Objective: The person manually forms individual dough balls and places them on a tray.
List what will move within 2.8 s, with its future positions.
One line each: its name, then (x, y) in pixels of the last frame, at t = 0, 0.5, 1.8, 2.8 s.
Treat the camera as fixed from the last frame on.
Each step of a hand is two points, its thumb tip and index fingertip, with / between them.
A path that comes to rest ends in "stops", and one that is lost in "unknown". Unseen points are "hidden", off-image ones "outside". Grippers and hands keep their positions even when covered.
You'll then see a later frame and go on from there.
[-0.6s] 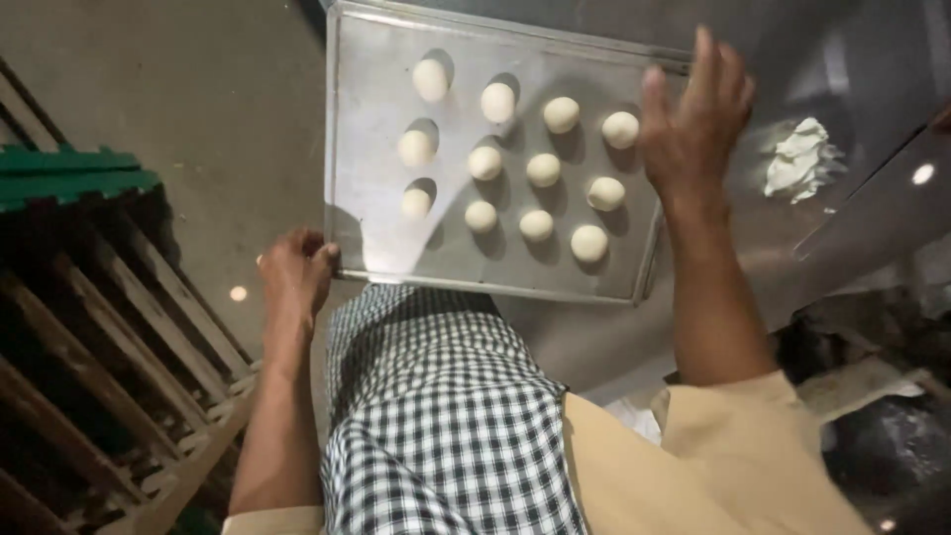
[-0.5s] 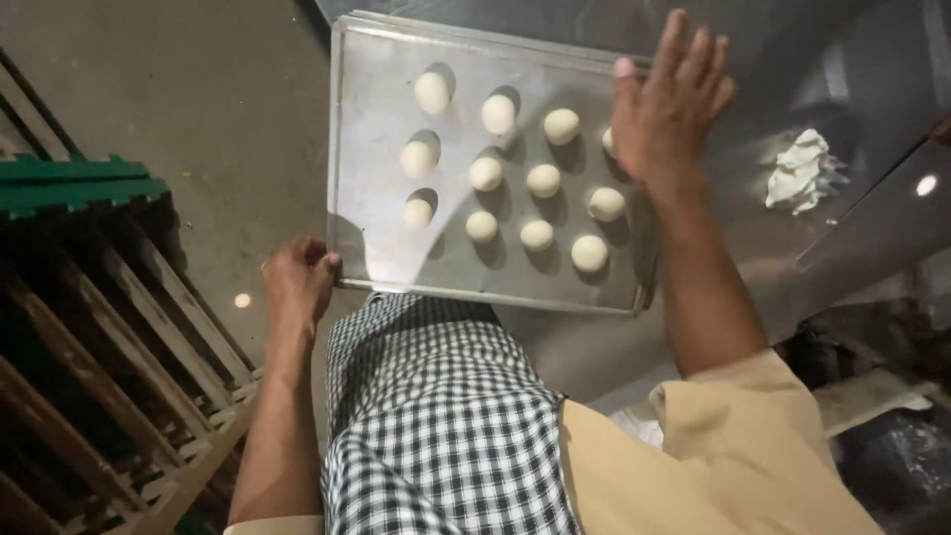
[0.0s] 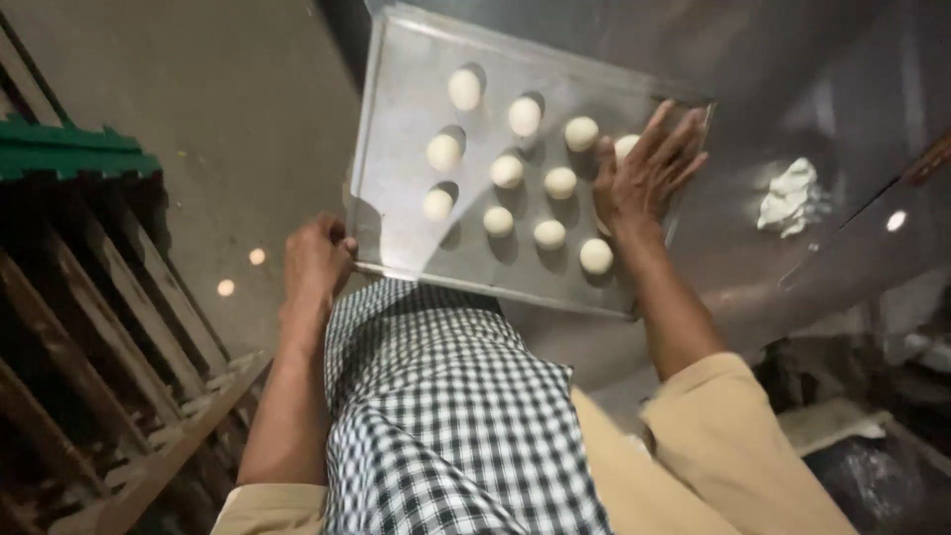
metal baking tray with dough balls: (523, 166) (514, 175) (486, 154) (460, 149)
left hand: (350, 242)/(342, 233) (349, 245)/(338, 235) (335, 241)/(329, 235) (308, 233)/(301, 226)
right hand: (606, 141)/(674, 107) (536, 70)/(595, 26) (435, 88)/(477, 20) (339, 38)/outside

